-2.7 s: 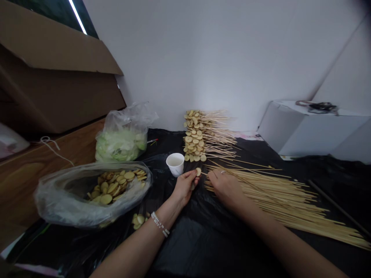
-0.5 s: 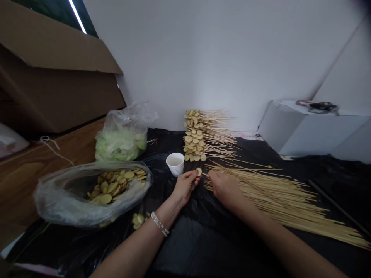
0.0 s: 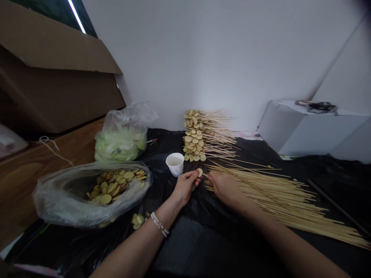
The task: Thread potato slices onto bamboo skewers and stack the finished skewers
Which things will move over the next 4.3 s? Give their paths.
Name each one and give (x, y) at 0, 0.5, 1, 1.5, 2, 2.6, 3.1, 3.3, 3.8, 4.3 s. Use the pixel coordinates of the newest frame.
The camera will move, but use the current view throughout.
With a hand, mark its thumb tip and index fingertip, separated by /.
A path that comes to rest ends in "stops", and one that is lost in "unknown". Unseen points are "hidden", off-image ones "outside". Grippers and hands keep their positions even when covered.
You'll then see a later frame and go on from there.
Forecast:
round potato slice: (199, 172) (197, 171) (198, 170) (198, 171) (196, 170) (204, 174) (199, 169) (205, 174) (203, 172) (206, 167)
left hand: (201, 171)/(201, 174) (199, 170)/(199, 172) (199, 170)/(199, 171) (200, 171)/(200, 173) (199, 169)/(198, 171) (206, 174)/(206, 177) (200, 169)/(201, 174) (205, 173)/(206, 178) (204, 172)/(205, 177) (192, 164)/(202, 169)

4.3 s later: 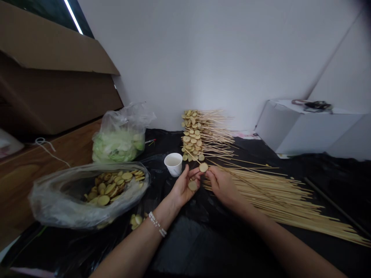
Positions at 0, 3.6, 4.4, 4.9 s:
bamboo skewer: (209, 170) (209, 174) (209, 174) (216, 167)
round potato slice: (203, 167) (205, 171) (205, 170) (212, 162)
wide potato slice: (192, 185) (160, 218) (160, 218) hidden
round potato slice: hidden hidden (145, 167) (200, 175)
left hand: (190, 164)/(200, 169) (140, 173)/(140, 171) (143, 169)/(147, 166) (198, 170)/(205, 168)

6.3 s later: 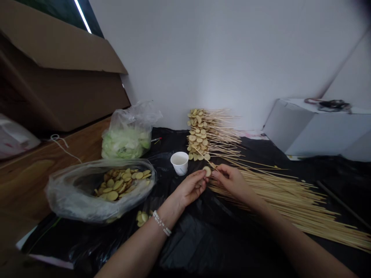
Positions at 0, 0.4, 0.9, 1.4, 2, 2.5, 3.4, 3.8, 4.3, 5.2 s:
bamboo skewer: (217, 170) (221, 167) (234, 174) (232, 176) (232, 176) (230, 178) (227, 180) (225, 178) (226, 178) (224, 175)
round potato slice: (213, 165) (215, 164) (228, 172) (226, 174) (226, 175) (225, 176) (222, 178) (220, 176) (221, 175) (219, 173)
round potato slice: (207, 171) (198, 164) (198, 166) (196, 167) stops
left hand: (206, 173)/(206, 172) (197, 165)/(197, 165) (199, 168)/(198, 166) (196, 167)/(195, 166) stops
right hand: (213, 172)/(213, 177) (218, 169)/(217, 175) (232, 176)/(233, 182) (231, 177)/(233, 183) (230, 178)/(233, 184) (230, 178)/(235, 185) (227, 181)/(230, 188) (226, 179)/(231, 187) (226, 179)/(232, 186) (226, 174)/(228, 181)

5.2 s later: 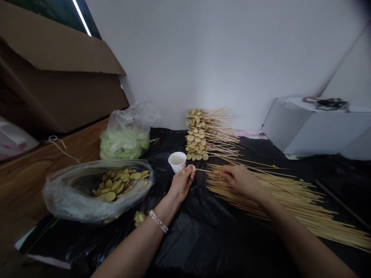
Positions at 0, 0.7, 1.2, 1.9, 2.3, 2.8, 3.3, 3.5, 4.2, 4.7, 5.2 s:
bamboo skewer: (222, 175) (219, 176) (219, 176) (216, 179) (215, 178) (213, 179) (216, 171) (213, 174) (209, 179) (215, 171) (220, 169)
round potato slice: (217, 173) (214, 174) (214, 174) (211, 177) (210, 177) (208, 177) (210, 167) (207, 169) (203, 175) (210, 167) (214, 167)
round potato slice: (191, 168) (191, 168) (191, 168) (197, 171) (198, 172) (199, 173) (203, 161) (200, 163) (194, 169) (204, 159) (206, 162)
small potato slice: hidden hidden hidden hidden hidden hidden (197, 179) (202, 180) (201, 183) (208, 177) (199, 167)
small potato slice: hidden hidden hidden hidden hidden hidden (193, 180) (198, 181) (201, 183) (203, 184) (194, 179)
left hand: (194, 167)/(193, 169) (195, 167)/(193, 169) (195, 167)/(194, 169) (200, 171)/(199, 172) (201, 170)/(200, 172) (204, 173)/(201, 174) (189, 163)/(204, 167) (190, 164)/(207, 168) (190, 164)/(209, 171) (205, 174)/(207, 172) (198, 171)/(198, 166)
right hand: (224, 174)/(226, 180) (224, 177)/(222, 181) (222, 176)/(222, 181) (217, 178)/(220, 186) (216, 178)/(218, 185) (213, 178)/(214, 185) (213, 172)/(213, 175) (208, 178)/(208, 178) (207, 180)/(205, 182) (211, 173)/(209, 174) (219, 170)/(217, 174)

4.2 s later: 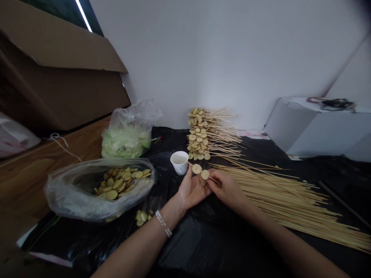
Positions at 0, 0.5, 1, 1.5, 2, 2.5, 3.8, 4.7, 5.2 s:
bamboo skewer: (211, 178) (217, 171) (223, 169) (230, 175) (229, 175) (227, 176) (223, 179) (221, 180) (219, 180)
round potato slice: (205, 175) (213, 166) (217, 167) (225, 173) (223, 174) (221, 175) (218, 177) (216, 177) (214, 177)
round potato slice: (197, 168) (206, 159) (208, 162) (215, 171) (214, 172) (212, 173) (209, 173) (207, 172) (206, 173)
small potato slice: (203, 182) (211, 176) (201, 167) (196, 166) stops
small potato slice: (203, 182) (205, 183) (195, 178) (193, 177) (192, 177) (192, 178) hidden hidden hidden
left hand: (193, 164)/(212, 170) (207, 174)/(209, 172) (200, 170)/(200, 166) (195, 168)/(196, 164) (195, 167)/(195, 164) (195, 168)/(195, 166) stops
right hand: (209, 180)/(207, 182) (213, 172)/(212, 174) (222, 170)/(219, 174) (231, 175)/(229, 180) (229, 175)/(228, 182) (228, 177)/(230, 184) (224, 180)/(228, 188) (222, 180)/(226, 187) (219, 181)/(223, 187)

